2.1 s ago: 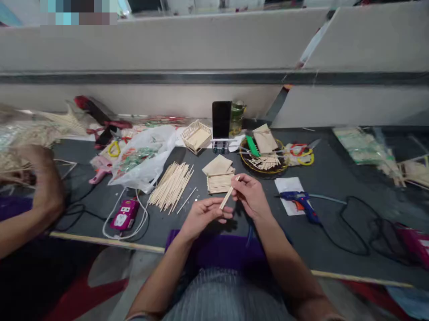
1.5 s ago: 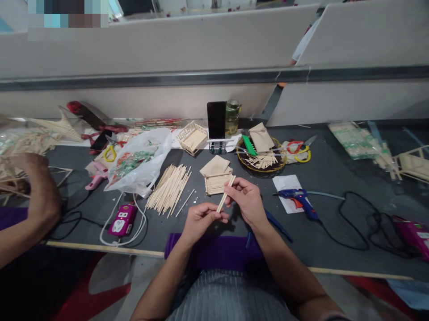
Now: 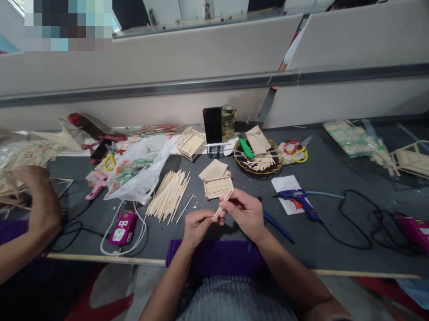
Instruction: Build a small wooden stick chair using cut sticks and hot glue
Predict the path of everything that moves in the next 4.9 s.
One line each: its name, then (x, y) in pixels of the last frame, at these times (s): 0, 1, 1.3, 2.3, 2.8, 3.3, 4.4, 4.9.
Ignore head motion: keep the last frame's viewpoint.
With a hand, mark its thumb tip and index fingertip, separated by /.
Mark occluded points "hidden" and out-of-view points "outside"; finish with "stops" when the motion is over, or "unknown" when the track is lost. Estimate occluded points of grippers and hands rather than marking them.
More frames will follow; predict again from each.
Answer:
thin wooden sticks: (223, 205) (223, 208) (220, 211) (221, 200) (221, 198) (222, 193) (198, 161) (190, 163)
green utility knife: (246, 148) (246, 148) (246, 148) (246, 148) (246, 148) (246, 148) (242, 133) (216, 164)
left hand: (219, 217)/(222, 219) (221, 221)/(223, 224) (221, 219)/(223, 220) (222, 201)/(222, 203) (227, 198)/(224, 200) (227, 192)/(224, 195) (207, 155)/(209, 156) (199, 157)/(203, 161)
right hand: (221, 202)/(220, 205) (222, 196)/(227, 202) (220, 197)/(221, 203) (226, 197)/(226, 204) (225, 191)/(225, 195) (230, 180)/(233, 188) (243, 140)/(240, 134) (215, 164)/(212, 159)

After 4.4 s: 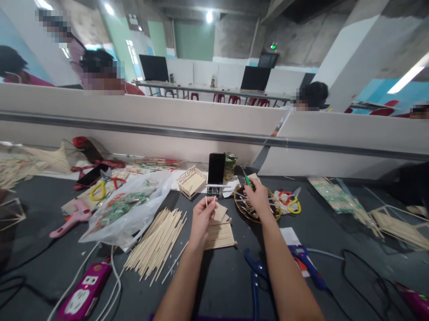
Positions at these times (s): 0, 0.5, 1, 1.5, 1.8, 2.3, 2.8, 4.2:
thin wooden sticks: (206, 203) (202, 206) (202, 209) (203, 211) (201, 212) (203, 211) (208, 211) (217, 206)
green utility knife: (247, 179) (225, 209) (224, 211) (227, 213) (228, 210) (233, 216) (230, 215) (248, 201)
left hand: (218, 199)/(217, 199) (212, 201)/(214, 205) (212, 203)/(215, 205) (216, 205)/(216, 208) (214, 209)/(214, 213) (215, 205)/(217, 203) (218, 208)/(221, 207) (231, 203)/(228, 206)
right hand: (247, 185)/(244, 179) (224, 209)/(220, 203) (224, 210)/(221, 205) (228, 212)/(224, 207) (232, 208)/(230, 207) (235, 214)/(229, 207) (234, 214)/(228, 208) (235, 201)/(233, 202)

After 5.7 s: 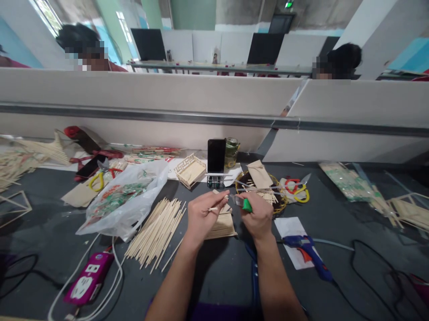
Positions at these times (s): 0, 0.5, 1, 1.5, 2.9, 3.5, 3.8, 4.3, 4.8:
thin wooden sticks: (217, 206) (218, 208) (217, 208) (216, 208) (210, 210) (211, 210) (203, 210) (205, 199) (210, 203)
green utility knife: (245, 204) (241, 205) (240, 205) (240, 204) (236, 206) (236, 206) (257, 194) (242, 202) (236, 205)
left hand: (226, 200)/(231, 193) (228, 201)/(235, 196) (227, 200)/(234, 197) (227, 200)/(233, 197) (222, 200)/(227, 202) (224, 200)/(227, 208) (217, 205)/(223, 214) (215, 193)/(221, 195) (220, 197)/(222, 204)
right hand: (239, 197)/(236, 200) (237, 197)/(234, 200) (236, 197)/(234, 200) (236, 197)/(234, 199) (235, 199)/(231, 204) (232, 198)/(229, 204) (255, 194)/(251, 192) (245, 200)/(237, 200) (241, 200)/(233, 204)

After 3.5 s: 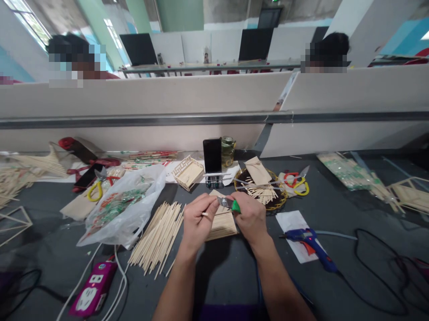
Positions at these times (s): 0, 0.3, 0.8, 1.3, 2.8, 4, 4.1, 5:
thin wooden sticks: (208, 211) (200, 212) (202, 201) (207, 204) (202, 204) (213, 234) (214, 235) (216, 218)
green utility knife: (234, 205) (256, 191) (241, 200) (235, 204) (250, 190) (258, 196) stops
partly built stick chair frame: (223, 226) (223, 226) (223, 226) (223, 226) (223, 226) (217, 255) (218, 254) (215, 236)
left hand: (221, 200)/(224, 208) (213, 206)/(221, 214) (212, 194)/(218, 196) (216, 198)/(220, 205) (197, 181)/(203, 192) (214, 247)/(212, 235) (214, 246)/(213, 240) (210, 219)/(212, 217)
right hand: (229, 197)/(228, 204) (254, 192)/(250, 190) (243, 198)/(235, 199) (239, 199)/(231, 203) (255, 193)/(253, 182) (229, 233)/(226, 234) (229, 233)/(227, 234) (227, 214)/(225, 217)

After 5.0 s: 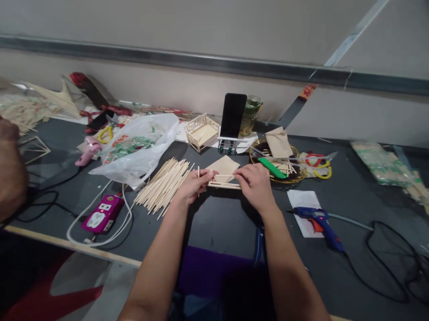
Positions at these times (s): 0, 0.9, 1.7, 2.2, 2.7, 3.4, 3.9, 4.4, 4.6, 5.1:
thin wooden sticks: (223, 176) (226, 174) (227, 173) (227, 173) (227, 173) (228, 172) (233, 165) (225, 170) (226, 172) (228, 173)
partly built stick chair frame: (224, 182) (229, 181) (230, 182) (229, 182) (229, 182) (229, 182) (230, 181) (226, 199) stops
right hand: (236, 174)/(233, 177) (256, 166)/(253, 164) (244, 172)/(245, 170) (244, 171)/(245, 169) (245, 171)/(246, 170) (248, 172)/(247, 170) (253, 167)/(249, 170) (243, 171)/(239, 175) (242, 171)/(236, 171) (240, 173)/(235, 176)

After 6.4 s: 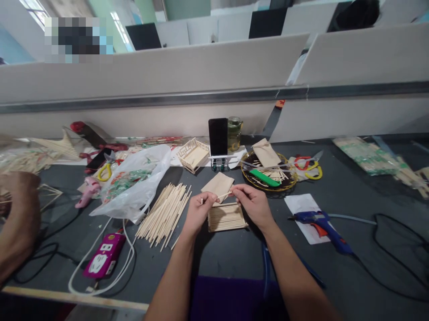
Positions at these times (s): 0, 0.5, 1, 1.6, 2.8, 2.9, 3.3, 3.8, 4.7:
left hand: (219, 195)/(219, 203) (219, 196)/(217, 203) (219, 196)/(216, 205) (219, 196)/(216, 208) (218, 195)/(217, 207) (219, 195)/(218, 207) (221, 196)/(220, 212) (220, 195)/(218, 207) (223, 196)/(219, 207)
right hand: (234, 190)/(230, 192) (234, 192)/(229, 193) (233, 193)/(229, 195) (234, 194)/(229, 198) (231, 193)/(229, 197) (231, 193)/(230, 198) (232, 192)/(234, 200) (230, 192)/(230, 196) (231, 191)/(230, 191)

